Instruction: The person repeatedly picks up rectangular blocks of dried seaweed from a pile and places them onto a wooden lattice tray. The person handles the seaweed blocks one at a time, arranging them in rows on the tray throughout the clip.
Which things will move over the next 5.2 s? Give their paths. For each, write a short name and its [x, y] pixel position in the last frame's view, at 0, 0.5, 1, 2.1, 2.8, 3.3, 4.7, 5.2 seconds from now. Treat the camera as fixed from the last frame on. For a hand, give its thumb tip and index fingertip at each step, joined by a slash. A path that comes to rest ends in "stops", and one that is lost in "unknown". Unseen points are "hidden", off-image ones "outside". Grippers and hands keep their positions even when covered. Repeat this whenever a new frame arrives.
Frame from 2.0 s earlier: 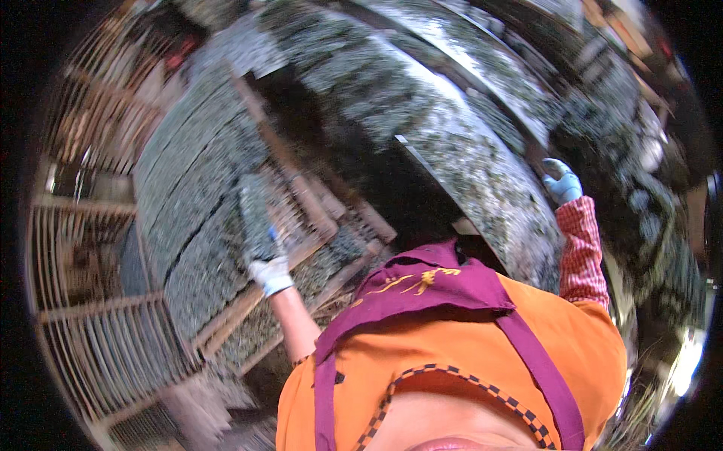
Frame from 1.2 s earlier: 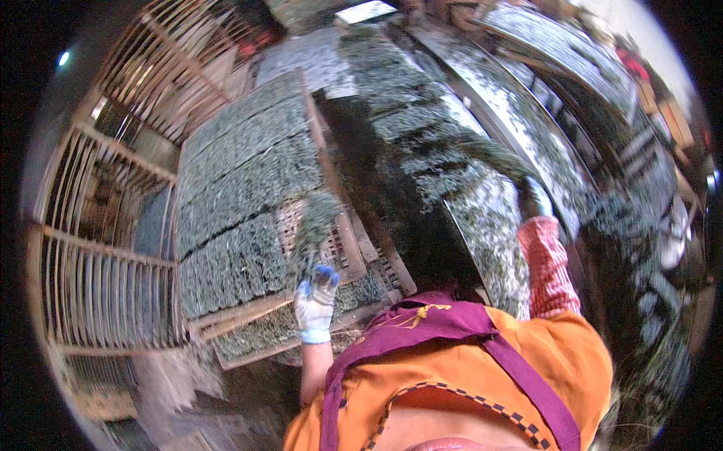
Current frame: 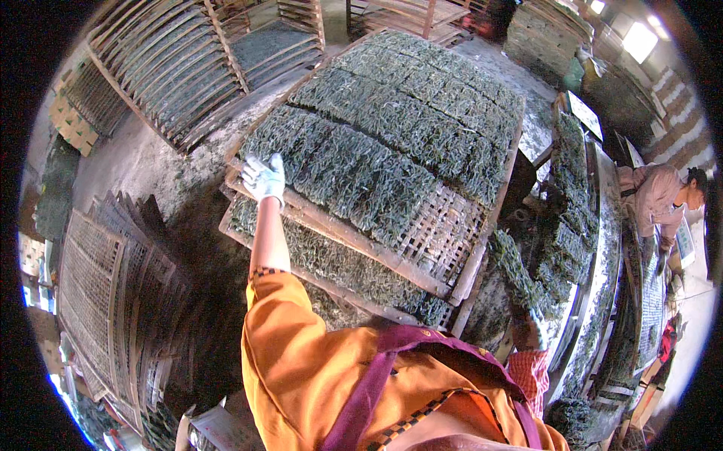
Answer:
dark green dried seaweed block: [514, 268] [549, 298] [572, 306] [585, 291] hidden hidden hidden hidden
dark green dried seaweed block: [288, 141] [299, 147] [285, 141] [502, 293] [516, 268] [545, 275] hidden hidden
dark green dried seaweed block: [267, 133] [274, 133] [268, 124] [501, 313] [513, 298] [494, 250] [590, 279] hidden
left hand: [278, 155]/[247, 155] [240, 141]/[232, 159] [251, 126]/[231, 123] [531, 282]/[540, 243] [515, 261]/[519, 235] [474, 252]/[474, 231] [470, 274]/[470, 262] [364, 245]/[326, 214]
right hand: [531, 314]/[525, 301] [543, 344]/[540, 335] [561, 353]/[561, 343] [582, 323]/[582, 314] [551, 317]/[548, 304] [563, 315]/[561, 306] [589, 307]/[588, 301] [471, 270]/[461, 256]

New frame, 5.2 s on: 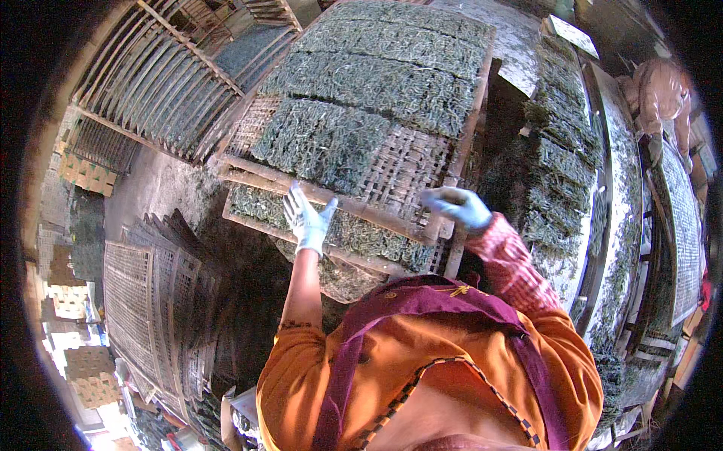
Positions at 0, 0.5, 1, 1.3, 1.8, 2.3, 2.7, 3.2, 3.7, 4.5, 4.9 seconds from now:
dark green dried seaweed block: [361, 154] [357, 150] [411, 155] [599, 222] [605, 280] hidden hidden hidden hidden hidden hidden
dark green dried seaweed block: [340, 148] [340, 148] [340, 151] [434, 183] [569, 230] [610, 244] hidden hidden hidden hidden hidden
dark green dried seaweed block: [320, 142] [320, 142] [321, 141] [408, 158] [539, 256] [572, 210] [565, 199] [565, 199] hidden hidden hidden
dark green dried seaweed block: hidden hidden hidden hidden hidden hidden hidden hidden [578, 167] [572, 206] [570, 208]
left hand: [338, 201]/[296, 180] [330, 170]/[296, 161] [311, 181]/[296, 163] [363, 192]/[362, 157] [535, 230]/[558, 199] [579, 176]/[587, 158] [555, 140]/[565, 117] [551, 123]/[557, 105] [555, 164]/[565, 129] [279, 143]/[253, 153] [249, 147]/[250, 147]
right hand: [438, 205]/[428, 193] [359, 184]/[355, 183] [415, 183]/[417, 173] [586, 253]/[589, 240] [581, 269]/[579, 253] [589, 253]/[588, 237] [594, 193]/[607, 184] [601, 208]/[609, 204] [584, 198]/[593, 181] [573, 233]/[582, 220] [564, 243]/[576, 229]

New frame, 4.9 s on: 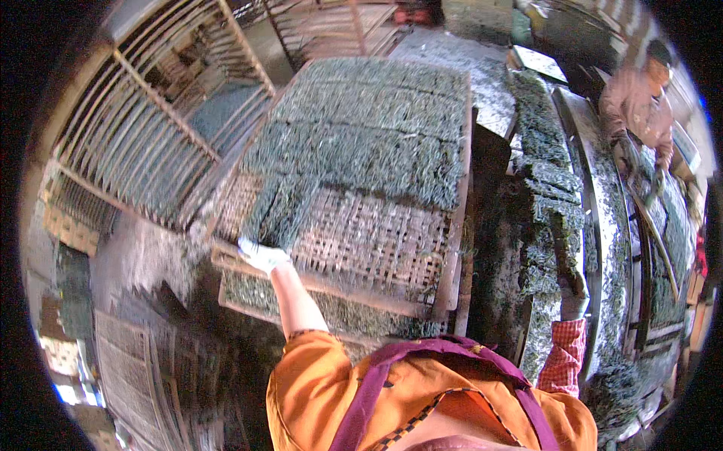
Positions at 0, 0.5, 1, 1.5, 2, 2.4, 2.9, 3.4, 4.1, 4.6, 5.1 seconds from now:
dark green dried seaweed block: [563, 248] [567, 247] [582, 263] [587, 254] [594, 238] [606, 294] hidden hidden hidden hidden hidden
dark green dried seaweed block: [296, 214] [291, 209] [289, 208] [311, 233] [491, 235] [556, 268] [604, 271] hidden hidden hidden hidden
dark green dried seaweed block: [279, 211] [277, 205] [274, 203] [292, 222] [485, 267] [529, 297] [531, 281] [587, 256] hidden hidden hidden
dark green dried seaweed block: [263, 207] [264, 201] [259, 198] [272, 204] [477, 293] [512, 314] [517, 300] [515, 299] [541, 265] [555, 266] [593, 258]
left hand: [240, 237]/[240, 233] [242, 222]/[252, 217] [248, 217]/[232, 228] [252, 243]/[236, 236] [442, 245]/[436, 219] [518, 261]/[520, 231] [510, 248]/[510, 222] [517, 248]/[507, 220] [435, 214]/[439, 214] [391, 179]/[397, 188] [392, 179]/[380, 180]
right hand: [561, 283]/[571, 268] [564, 284]/[573, 271] [574, 297]/[586, 287] [580, 287]/[590, 274] [585, 255]/[593, 245] [580, 293]/[577, 277] [579, 294]/[576, 277] [600, 293]/[601, 284] [569, 308]/[567, 290] [578, 304]/[577, 289] [599, 295]/[599, 283]

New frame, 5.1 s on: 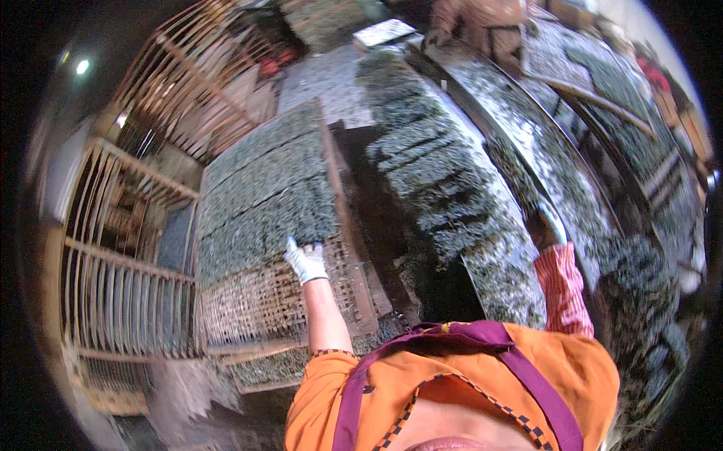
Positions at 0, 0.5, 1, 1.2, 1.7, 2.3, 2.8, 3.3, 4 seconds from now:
dark green dried seaweed block: [324, 207] [324, 207] [325, 212] [333, 227] [440, 197] [525, 177] [511, 180] hidden hidden
dark green dried seaweed block: [310, 213] [310, 213] [309, 220] [313, 238] [322, 279] [396, 236] [422, 246] [456, 198] [473, 185]
dark green dried seaweed block: [295, 219] [295, 219] [294, 226] [296, 244] [299, 279] [410, 260] [431, 279] [426, 282] [423, 282]
left hand: [289, 236]/[288, 239] [311, 222]/[286, 235] [319, 243]/[296, 246] [321, 266]/[293, 268] [314, 321]/[288, 307] [373, 297]/[354, 265] [396, 303]/[384, 266] stops
right hand: [542, 206]/[536, 194] [472, 174]/[469, 161] [335, 225]/[332, 227] [336, 242]/[335, 236] [451, 212]/[446, 200] [529, 187]/[527, 180] [484, 215]/[466, 203] [501, 212]/[489, 195] [511, 207]/[502, 192]

